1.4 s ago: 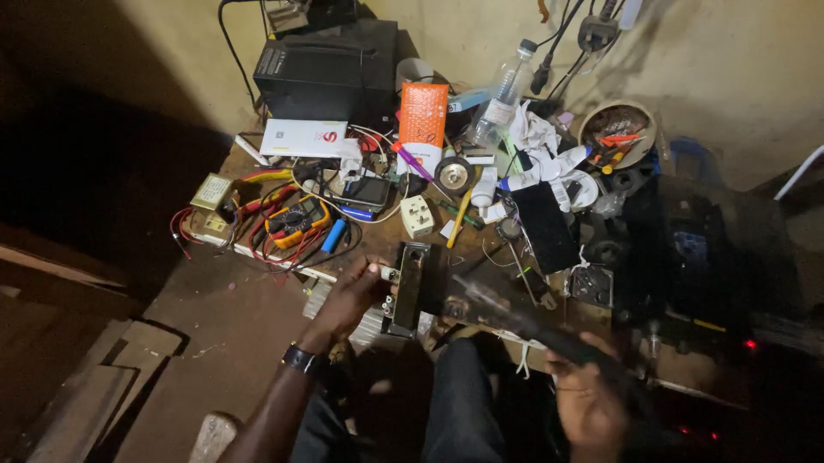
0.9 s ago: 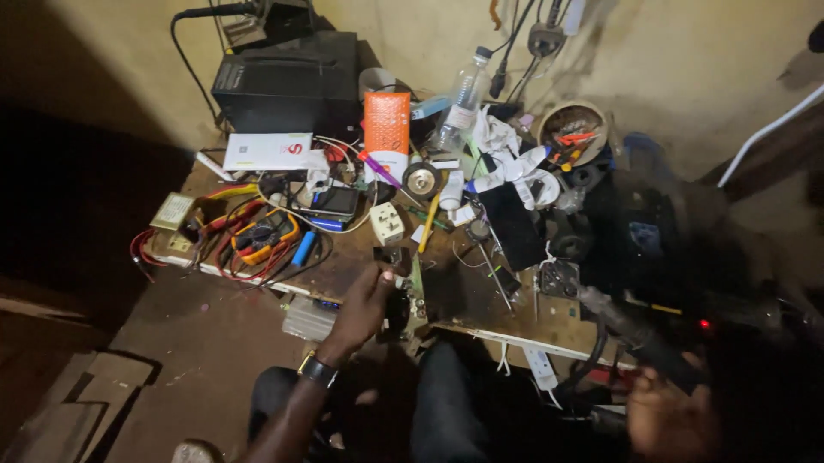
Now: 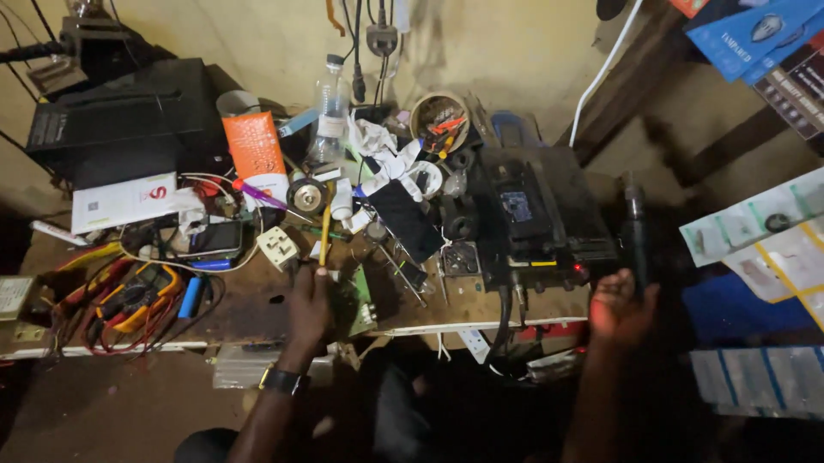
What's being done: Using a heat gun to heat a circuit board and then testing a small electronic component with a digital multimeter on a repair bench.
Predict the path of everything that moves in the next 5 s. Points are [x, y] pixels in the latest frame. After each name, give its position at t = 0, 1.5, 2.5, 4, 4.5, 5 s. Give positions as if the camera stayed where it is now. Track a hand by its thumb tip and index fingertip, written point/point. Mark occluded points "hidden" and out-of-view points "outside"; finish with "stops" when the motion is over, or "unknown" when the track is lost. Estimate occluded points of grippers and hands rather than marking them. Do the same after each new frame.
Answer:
green circuit board with blue knob panel: [349, 301] [345, 304] [333, 308] stops
small cylindrical capacitor: hidden [306, 267] [250, 373] [238, 457] outside outside
left hand: [320, 271]/[325, 281] [298, 267]/[305, 264] [234, 378]/[238, 386] outside/[238, 433] outside/[234, 443] outside/[232, 451]
right hand: [657, 286]/[627, 274] [563, 296]/[570, 292] [294, 411]/[299, 377] outside/[245, 429] outside/[201, 457] outside

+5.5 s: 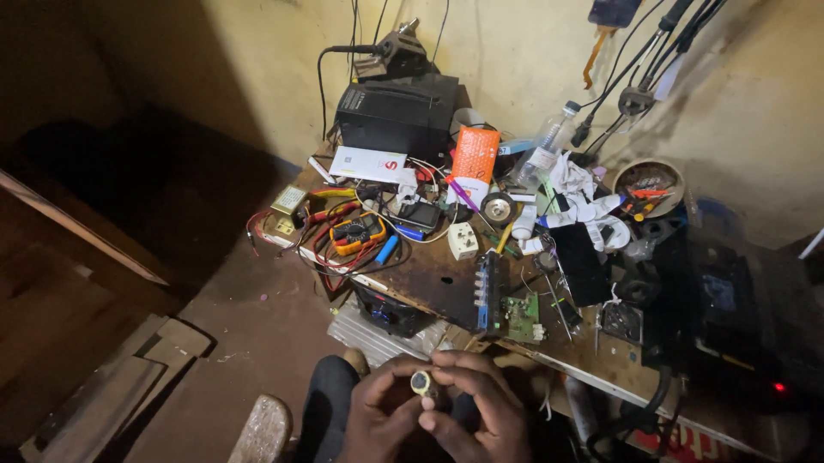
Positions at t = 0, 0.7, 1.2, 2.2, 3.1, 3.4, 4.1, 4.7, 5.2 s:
small cylindrical capacitor: [422, 383] [427, 391] [434, 399] [440, 401] [438, 406] [437, 417] [441, 429] [431, 435] [430, 399]
left hand: [431, 395]/[433, 377] [425, 392]/[426, 380] [432, 405]/[426, 391] [438, 418]/[430, 402] [430, 416]/[427, 415] [417, 416]/[428, 428] [414, 415]/[434, 423] [419, 409]/[401, 441] [420, 401]/[438, 412]
right hand: [426, 410]/[433, 374] [424, 406]/[426, 374] [429, 413]/[427, 386] [447, 418]/[436, 392] [446, 416]/[441, 379] [441, 424]/[438, 403] [436, 438]/[436, 414] [418, 437]/[419, 416] [439, 419]/[446, 393]

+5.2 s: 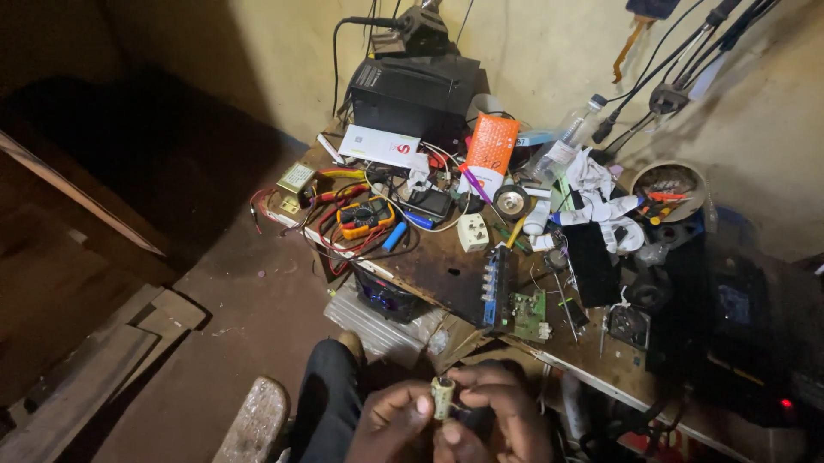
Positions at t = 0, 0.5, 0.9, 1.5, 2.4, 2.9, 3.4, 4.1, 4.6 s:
small cylindrical capacitor: [442, 397] [463, 411] [477, 416] [475, 419] [476, 421] [480, 418] [464, 422] [479, 422] [480, 403]
left hand: [429, 397]/[446, 409] [461, 436]/[479, 445] [461, 432]/[463, 394] outside/[477, 439] [458, 433]/[459, 420] [473, 417]/[463, 414] [444, 414]/[449, 417] [407, 381]/[411, 409] [453, 409]/[460, 403]
right hand: [456, 423]/[463, 396] [476, 441]/[464, 405] [490, 443]/[484, 406] [489, 449]/[485, 402] [489, 447]/[481, 407] [486, 442]/[483, 401] [469, 433]/[469, 408] [495, 435]/[486, 398] [490, 417]/[485, 387]

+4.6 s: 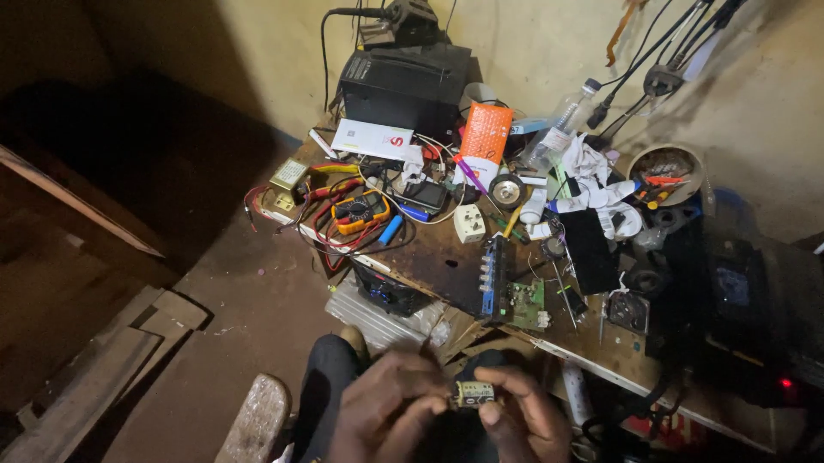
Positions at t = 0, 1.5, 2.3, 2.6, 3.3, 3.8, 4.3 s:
small cylindrical capacitor: [474, 394] [471, 398] [459, 395] [448, 407] stops
left hand: [444, 400]/[451, 395] [392, 359]/[402, 388] [453, 409]/[460, 370] [455, 402]/[450, 400] [437, 397]/[457, 385] [434, 396]/[461, 385] [439, 405]/[451, 386]
right hand: [485, 407]/[481, 378] [484, 416]/[484, 379] [463, 412]/[469, 384] [456, 415]/[460, 393] [443, 423]/[454, 396] [448, 422]/[466, 406] [451, 423]/[472, 423]

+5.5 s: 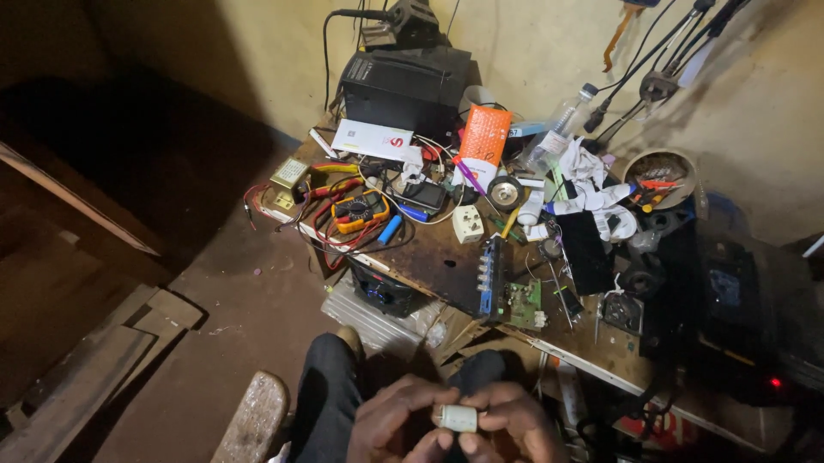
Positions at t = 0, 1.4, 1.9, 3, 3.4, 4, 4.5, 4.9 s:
left hand: [448, 426]/[456, 391] [472, 439]/[471, 424] [471, 436]/[467, 414] [442, 416]/[452, 428] [435, 408]/[446, 425] [426, 421]/[407, 380] [422, 405]/[428, 434] [438, 407]/[441, 418]
right hand: [472, 440]/[482, 423] [486, 427]/[476, 398] [490, 426]/[470, 402] [476, 432]/[466, 408] [466, 437]/[460, 411] [467, 447]/[453, 422] [474, 440]/[471, 420] [468, 414]/[461, 401]

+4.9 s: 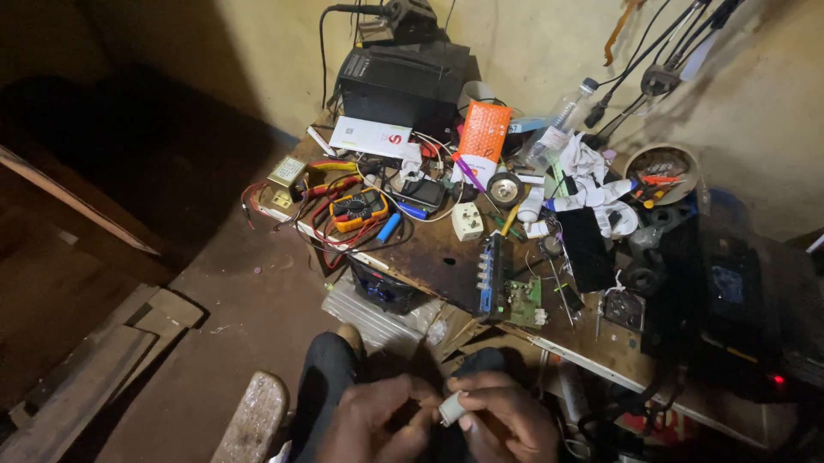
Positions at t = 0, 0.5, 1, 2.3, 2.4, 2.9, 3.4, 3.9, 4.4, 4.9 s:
green circuit board with blue knob panel: [509, 291] [509, 291] [509, 291] [509, 291] [509, 291] [509, 291] [509, 291] [509, 291] [502, 275] [490, 263]
small cylindrical capacitor: [452, 408] [437, 406] [453, 403] [402, 309] [397, 302] [309, 231] [334, 234] [340, 240] [358, 251] [375, 267]
left hand: [436, 408]/[439, 419] [418, 403]/[417, 410] [414, 376]/[398, 415] [391, 308]/[404, 286] [389, 298]/[404, 282] [316, 227]/[315, 222] [340, 232]/[338, 229] [346, 239]/[349, 238] [362, 247]/[370, 247] [379, 268]/[386, 268]
right hand: [466, 415]/[459, 401] [451, 411]/[441, 396] [472, 411]/[466, 392] [422, 318]/[420, 315] [416, 314]/[416, 311] [374, 275]/[374, 268] [374, 206]/[367, 202] [376, 240]/[374, 229] [464, 291]/[474, 272] [400, 253]/[405, 248]

